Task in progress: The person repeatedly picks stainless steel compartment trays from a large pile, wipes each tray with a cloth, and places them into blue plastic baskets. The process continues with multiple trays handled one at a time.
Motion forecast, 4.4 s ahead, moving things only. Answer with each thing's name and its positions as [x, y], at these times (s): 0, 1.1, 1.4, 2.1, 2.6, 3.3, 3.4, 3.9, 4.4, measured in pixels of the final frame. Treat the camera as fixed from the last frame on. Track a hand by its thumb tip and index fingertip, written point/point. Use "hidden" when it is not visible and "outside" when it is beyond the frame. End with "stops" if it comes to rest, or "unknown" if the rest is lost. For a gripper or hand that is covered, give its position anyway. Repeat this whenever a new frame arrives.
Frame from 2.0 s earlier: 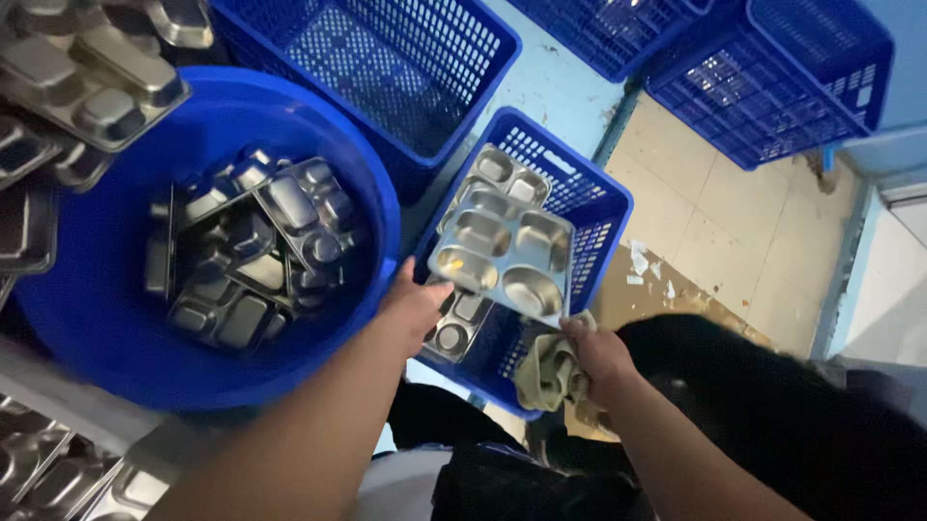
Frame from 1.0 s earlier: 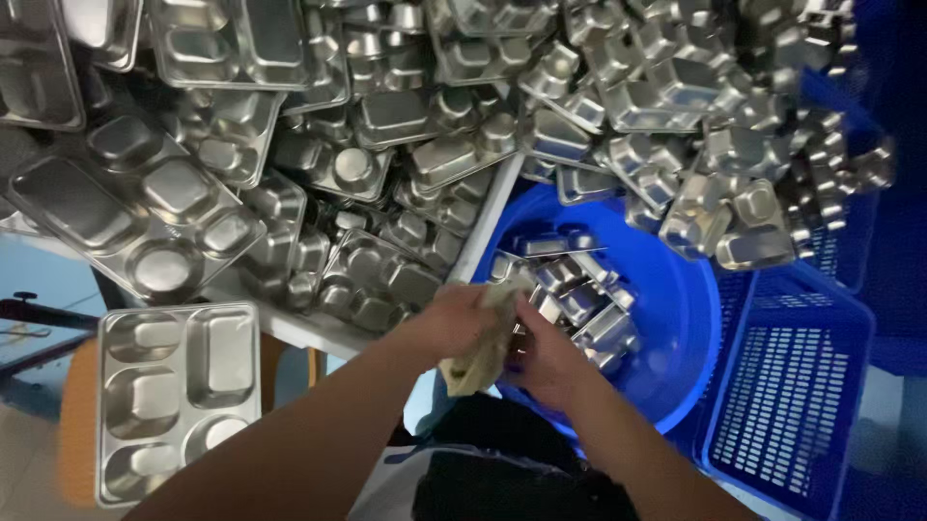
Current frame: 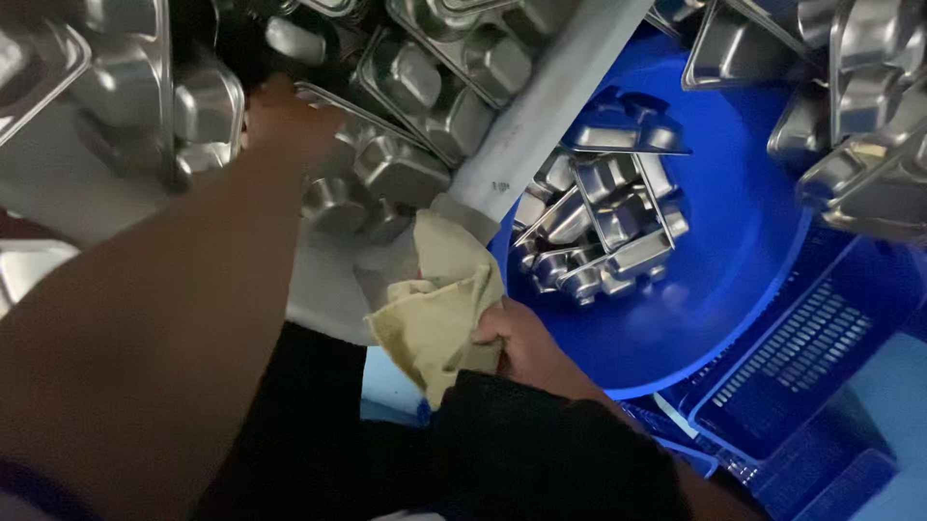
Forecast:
pale green cloth: [435, 311] hidden hidden outside outside outside outside hidden outside
steel compartment tray: [369, 174] outside outside outside outside outside outside outside outside

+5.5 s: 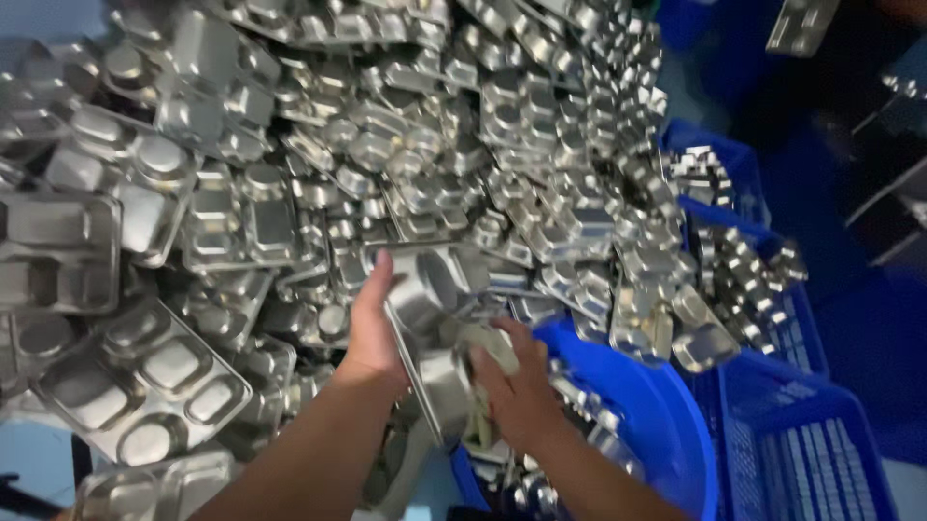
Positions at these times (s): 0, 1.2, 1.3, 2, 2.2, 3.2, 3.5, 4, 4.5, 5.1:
pale green cloth: [490, 362] [523, 244] [563, 279] [533, 292] [506, 299] [543, 339] [535, 343] [501, 363] outside outside
steel compartment tray: [432, 340] [458, 305] [473, 308] [464, 196] [441, 182] [470, 348] [494, 373] [522, 350] [649, 450] outside
left hand: [379, 258]/[416, 270] [452, 289]/[477, 251] [444, 310]/[508, 251] [402, 178]/[317, 121] [331, 161]/[375, 157] [405, 265]/[434, 253] [459, 304]/[466, 292] [496, 284]/[495, 295] [610, 437]/[617, 408] outside
right hand: [479, 355]/[496, 324] [551, 223]/[531, 243] [558, 212]/[527, 226] [531, 241]/[529, 238] [523, 248]/[522, 244] [514, 277]/[546, 276] [525, 271]/[538, 306] [454, 430]/[506, 388] outside outside

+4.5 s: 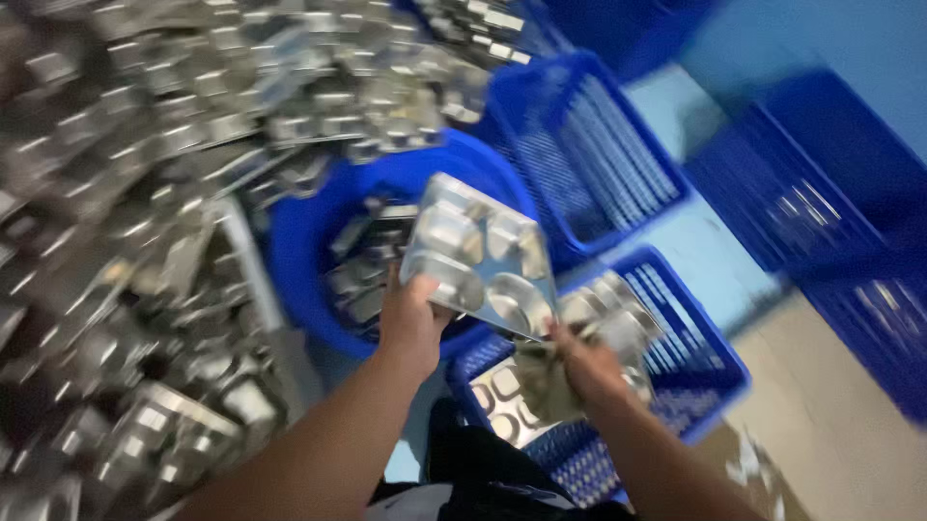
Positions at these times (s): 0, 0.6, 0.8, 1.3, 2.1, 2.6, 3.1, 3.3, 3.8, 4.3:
pale green cloth: [547, 379] [602, 469] [596, 458] [512, 343] [121, 452] [35, 423] [39, 353] [92, 360] [172, 432] [231, 354]
steel compartment tray: [481, 258] [640, 321] [640, 321] [640, 321] hidden hidden hidden hidden hidden hidden
left hand: [435, 281]/[429, 249] [552, 355]/[531, 340] [542, 360]/[523, 344] [506, 319]/[500, 321] [12, 473]/[47, 446] outside/[9, 402] outside [40, 403]/[7, 408] [152, 429]/[156, 441] [191, 402]/[181, 420]
right hand: [558, 327]/[551, 345] [623, 429]/[608, 438] [606, 423]/[594, 424] [535, 336]/[516, 324] [137, 415]/[141, 425] [26, 339]/[37, 369] [39, 259]/[46, 287] [117, 286]/[122, 291] [194, 363]/[226, 361] [239, 350]/[235, 355]

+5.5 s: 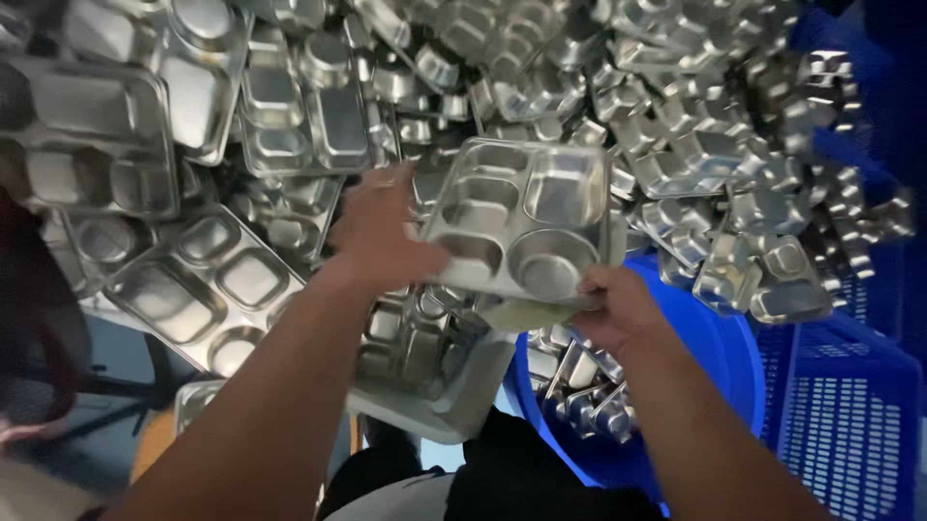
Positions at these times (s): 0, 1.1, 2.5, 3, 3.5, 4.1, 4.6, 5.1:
pale green cloth: [533, 311] [908, 339] outside [832, 366] [819, 507] [868, 371] outside [913, 343]
steel compartment tray: [519, 220] [749, 261] [665, 244] [645, 148] [737, 195] [690, 146] [668, 110] outside
left hand: [449, 259]/[407, 162] outside outside [913, 98]/outside outside [752, 280]/[774, 212] [727, 282]/[770, 134] [589, 204]/[674, 29]
right hand: [584, 277]/[585, 276] [831, 420]/[926, 305] outside/[897, 220] outside/[896, 212] outside [924, 295]/outside outside outside

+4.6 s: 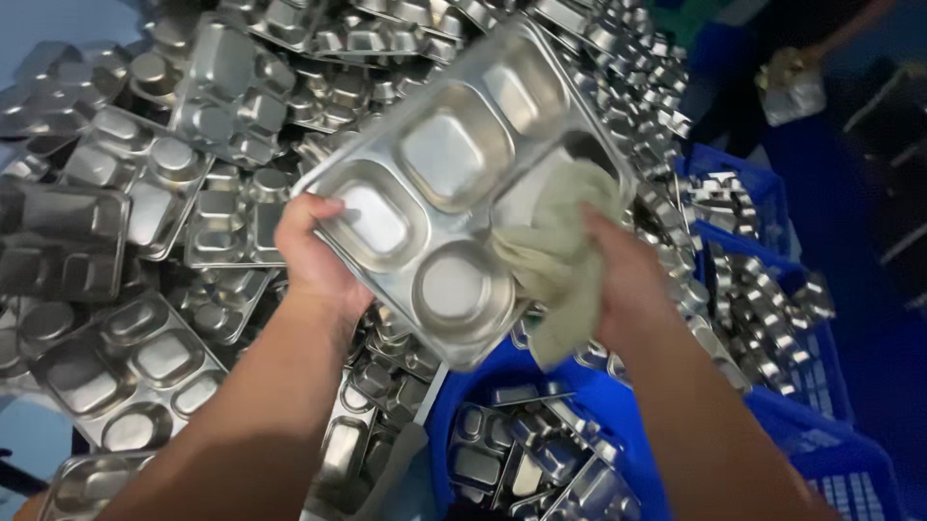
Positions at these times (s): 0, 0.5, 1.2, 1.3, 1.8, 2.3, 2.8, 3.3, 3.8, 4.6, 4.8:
pale green cloth: [558, 260] [567, 285] outside outside outside outside [530, 391] [385, 420] [406, 356] [437, 273] [428, 268]
steel compartment tray: [463, 195] [430, 137] [552, 413] [552, 503] outside outside outside hidden hidden hidden hidden
left hand: [328, 199]/[371, 157] [262, 170]/[308, 122] [509, 361]/[512, 372] [534, 430]/[539, 435] outside outside [511, 373]/[526, 368] [391, 450]/[419, 408] [335, 406]/[337, 404] [353, 276]/[355, 277] [362, 265]/[364, 270]
right hand: [591, 212]/[564, 213] [600, 222]/[573, 226] [606, 490]/[597, 495] outside outside outside [575, 388]/[562, 371] [422, 373]/[403, 384] [438, 324]/[424, 329] [459, 246]/[442, 251] [450, 244]/[431, 251]

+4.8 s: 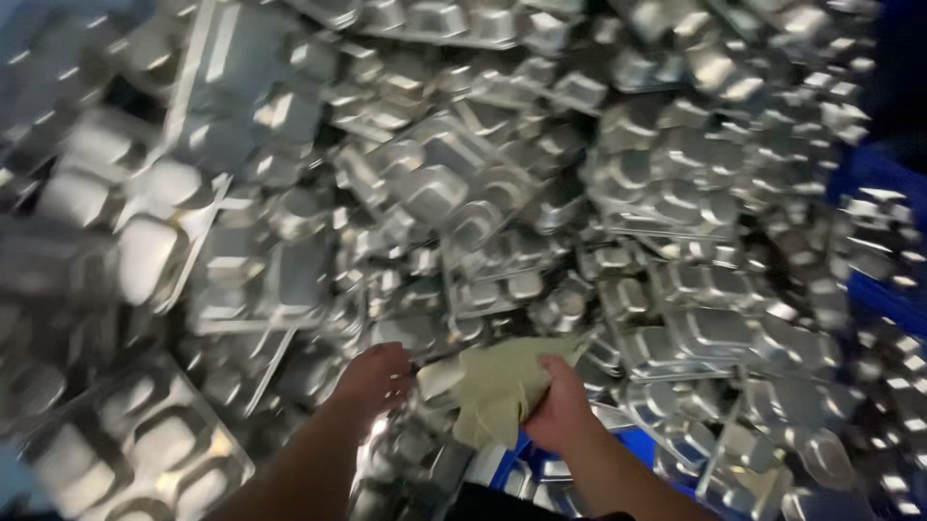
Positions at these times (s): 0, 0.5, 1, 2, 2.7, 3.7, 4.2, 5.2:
pale green cloth: [500, 385] [568, 417] [587, 412] [585, 496] outside outside outside outside
steel compartment tray: [442, 177] [442, 177] [442, 177] [390, 265] [456, 418] outside outside outside
left hand: [405, 355]/[407, 356] [460, 335]/[469, 310] [494, 296]/[484, 268] [487, 301]/[482, 276] [473, 337]/[473, 314] outside/[463, 472] outside outside
right hand: [540, 355]/[508, 351] [603, 396]/[580, 389] [627, 409]/[608, 401] [635, 487]/[608, 473] outside outside outside outside

